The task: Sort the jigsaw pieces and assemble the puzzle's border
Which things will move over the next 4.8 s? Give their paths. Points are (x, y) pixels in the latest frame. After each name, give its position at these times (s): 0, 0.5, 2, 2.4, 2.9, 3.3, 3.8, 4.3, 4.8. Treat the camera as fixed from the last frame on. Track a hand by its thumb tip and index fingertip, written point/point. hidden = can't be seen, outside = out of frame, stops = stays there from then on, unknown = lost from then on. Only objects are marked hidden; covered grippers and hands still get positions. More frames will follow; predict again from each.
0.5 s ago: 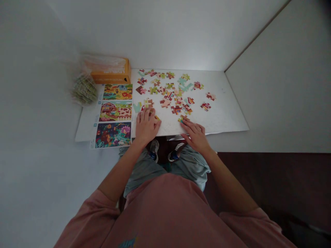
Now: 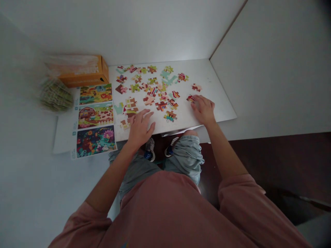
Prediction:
orange and teal jigsaw piece: (170, 116) (179, 113) (191, 111) (191, 111) (197, 107) hidden hidden hidden hidden
red barn-door jigsaw piece: (191, 99) (192, 100) (161, 117) (153, 121) (150, 119) (150, 122) stops
dark red jigsaw piece: (161, 106) (161, 106) (161, 106) (161, 106) (161, 104) (173, 108) (175, 108) (177, 108) (179, 107)
red and yellow jigsaw piece: (173, 104) (173, 104) (173, 104) (173, 104) (173, 104) (185, 101) (186, 102) (189, 101) (194, 100)
left hand: (155, 124)/(156, 113) (182, 125)/(183, 110) (174, 149)/(176, 149) (157, 139)/(162, 126) (175, 126)/(172, 112) (187, 127)/(184, 111) (187, 125)/(183, 110) (194, 110)/(189, 96) (196, 108)/(197, 93)
right hand: (197, 106)/(196, 98) (201, 105)/(198, 99) (171, 117)/(168, 112) (169, 118)/(166, 114) (200, 117)/(198, 107) (196, 110)/(196, 100) (197, 111)/(197, 104) (201, 108)/(199, 101) (205, 109)/(203, 98)

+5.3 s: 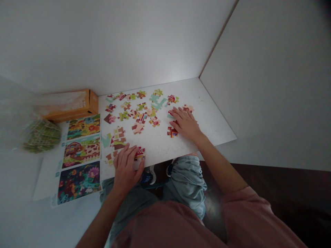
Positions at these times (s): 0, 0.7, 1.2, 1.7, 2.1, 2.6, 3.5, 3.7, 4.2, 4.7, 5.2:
red striped jigsaw piece with blue tab: (171, 113) (177, 112) (178, 114) (178, 114) (178, 114) (178, 114) (178, 114) (178, 114) (178, 114) hidden hidden
red and pink patterned jigsaw piece: (173, 100) (178, 103) (180, 105) stops
mint green jigsaw piece: (162, 103) (162, 103) (162, 103) (166, 106) (166, 115) (168, 118) (142, 145) (141, 143) (140, 143) (139, 144) (135, 141)
pink and green jigsaw piece: (154, 122) (154, 122) (154, 122) (154, 122) (154, 122) (154, 122) (140, 136) (152, 133) (128, 152) stops
yellow-green and peach jigsaw piece: hidden hidden hidden hidden (146, 118) (146, 118) (146, 118) (146, 118) (146, 118) (146, 118) (149, 130)
left hand: (143, 161)/(142, 148) (139, 155)/(135, 142) (141, 155)/(136, 142) (140, 158)/(134, 144) (138, 161)/(131, 147) (135, 164)/(128, 150) (138, 170)/(140, 157) (138, 169)/(139, 156) (134, 167)/(137, 156) (135, 167)/(137, 154) (135, 165)/(130, 150)
right hand: (177, 123)/(174, 113) (179, 111)/(177, 104) (184, 118)/(182, 112) (167, 120)/(166, 111) (167, 122)/(165, 113) (167, 127)/(168, 117) (147, 152)/(146, 138) (156, 146)/(157, 132) (139, 152)/(135, 139) (155, 134)/(156, 122) (150, 143)/(149, 131)

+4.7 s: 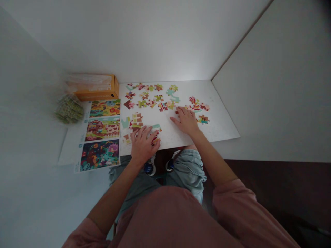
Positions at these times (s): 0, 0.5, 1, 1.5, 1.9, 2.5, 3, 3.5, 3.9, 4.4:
yellow-green and peach jigsaw piece: (170, 105) (170, 114) (158, 121) stops
red and white striped jigsaw piece: (162, 106) (162, 106) (161, 107) (173, 107) hidden hidden hidden hidden hidden hidden
mint green jigsaw piece: (174, 99) (174, 99) (174, 99) (174, 99) (175, 98) (161, 114) stops
mint green jigsaw piece: (170, 92) (170, 92) (170, 92) (170, 92) (170, 92) (169, 91) (166, 108) stops
lime green jigsaw piece: (174, 88) (174, 88) (174, 88) (174, 88) (174, 88) (174, 88) (174, 88) (185, 96) hidden hidden
lime green jigsaw piece: hidden hidden hidden hidden hidden hidden hidden (171, 94) (173, 96) (181, 96)
left hand: (159, 141)/(161, 132) (159, 140)/(156, 126) (161, 141)/(159, 127) (161, 138)/(157, 125) (160, 139)/(157, 125) (160, 139)/(157, 125) (160, 137)/(157, 124) (160, 135)/(157, 123) (163, 134)/(159, 122) (164, 135)/(160, 124)
right hand: (177, 117)/(177, 108) (172, 125)/(172, 115) (164, 122)/(161, 113) (176, 117)/(174, 107) (175, 108)/(177, 99) (168, 100)/(169, 92) (172, 104)/(172, 96) (176, 100)/(173, 95) (176, 99)/(176, 94) (186, 94)/(186, 92)

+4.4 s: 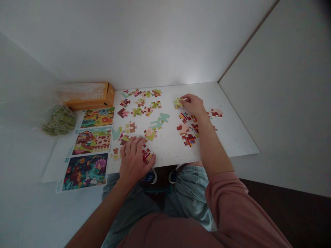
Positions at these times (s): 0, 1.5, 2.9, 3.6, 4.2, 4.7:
cream and red spotted jigsaw piece: (147, 111) (162, 106) (170, 107) (177, 92) (144, 123) (143, 125)
right hand: (185, 100)/(185, 98) (168, 112)/(163, 105) (172, 110)/(173, 104) (183, 93)/(186, 93) (150, 123)/(149, 118) (147, 126)/(147, 123)

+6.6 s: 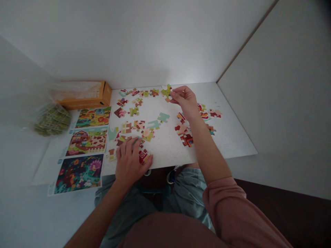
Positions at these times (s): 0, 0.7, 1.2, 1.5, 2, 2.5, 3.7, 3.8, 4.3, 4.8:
lime green jigsaw piece: (167, 92) (147, 116) stops
lime green jigsaw piece: (134, 111) (134, 111) (134, 111) (132, 113) (134, 105) (173, 109) (168, 107) stops
brown jigsaw piece with pink pig: (120, 112) (120, 112) (120, 112) (120, 113) (119, 114) (118, 116) (112, 101) (104, 100) (107, 105) (114, 111)
left hand: (151, 155)/(147, 139) (148, 156)/(144, 140) (128, 154)/(127, 135) (123, 119)/(124, 111) (126, 113)/(125, 107) (123, 127)/(119, 115) (78, 113)/(89, 108) (72, 114)/(84, 109) (71, 120)/(85, 116) (99, 118)/(103, 113)
right hand: (174, 95)/(175, 93) (154, 113)/(147, 108) (169, 146)/(162, 133) (176, 143)/(168, 130) (176, 141)/(174, 131) (173, 109)/(173, 108) (195, 140)/(198, 134) (195, 140)/(198, 134) stops

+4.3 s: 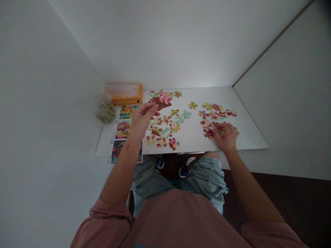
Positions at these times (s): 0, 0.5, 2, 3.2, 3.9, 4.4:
brown jigsaw piece with pink pig: (163, 101) (157, 106) hidden (156, 111) stops
red and purple jigsaw piece: (152, 101) (152, 101) (158, 98) (158, 95) (188, 97) (186, 98)
left hand: (156, 107)/(158, 106) (155, 109)/(154, 106) (165, 99)/(163, 97) (155, 96)/(156, 97) (178, 118)/(178, 112) (161, 136)/(161, 125)
right hand: (218, 130)/(218, 127) (217, 130)/(217, 127) (217, 129)/(215, 127) (216, 129)/(214, 127) (216, 127)/(214, 124) (184, 107)/(186, 99)

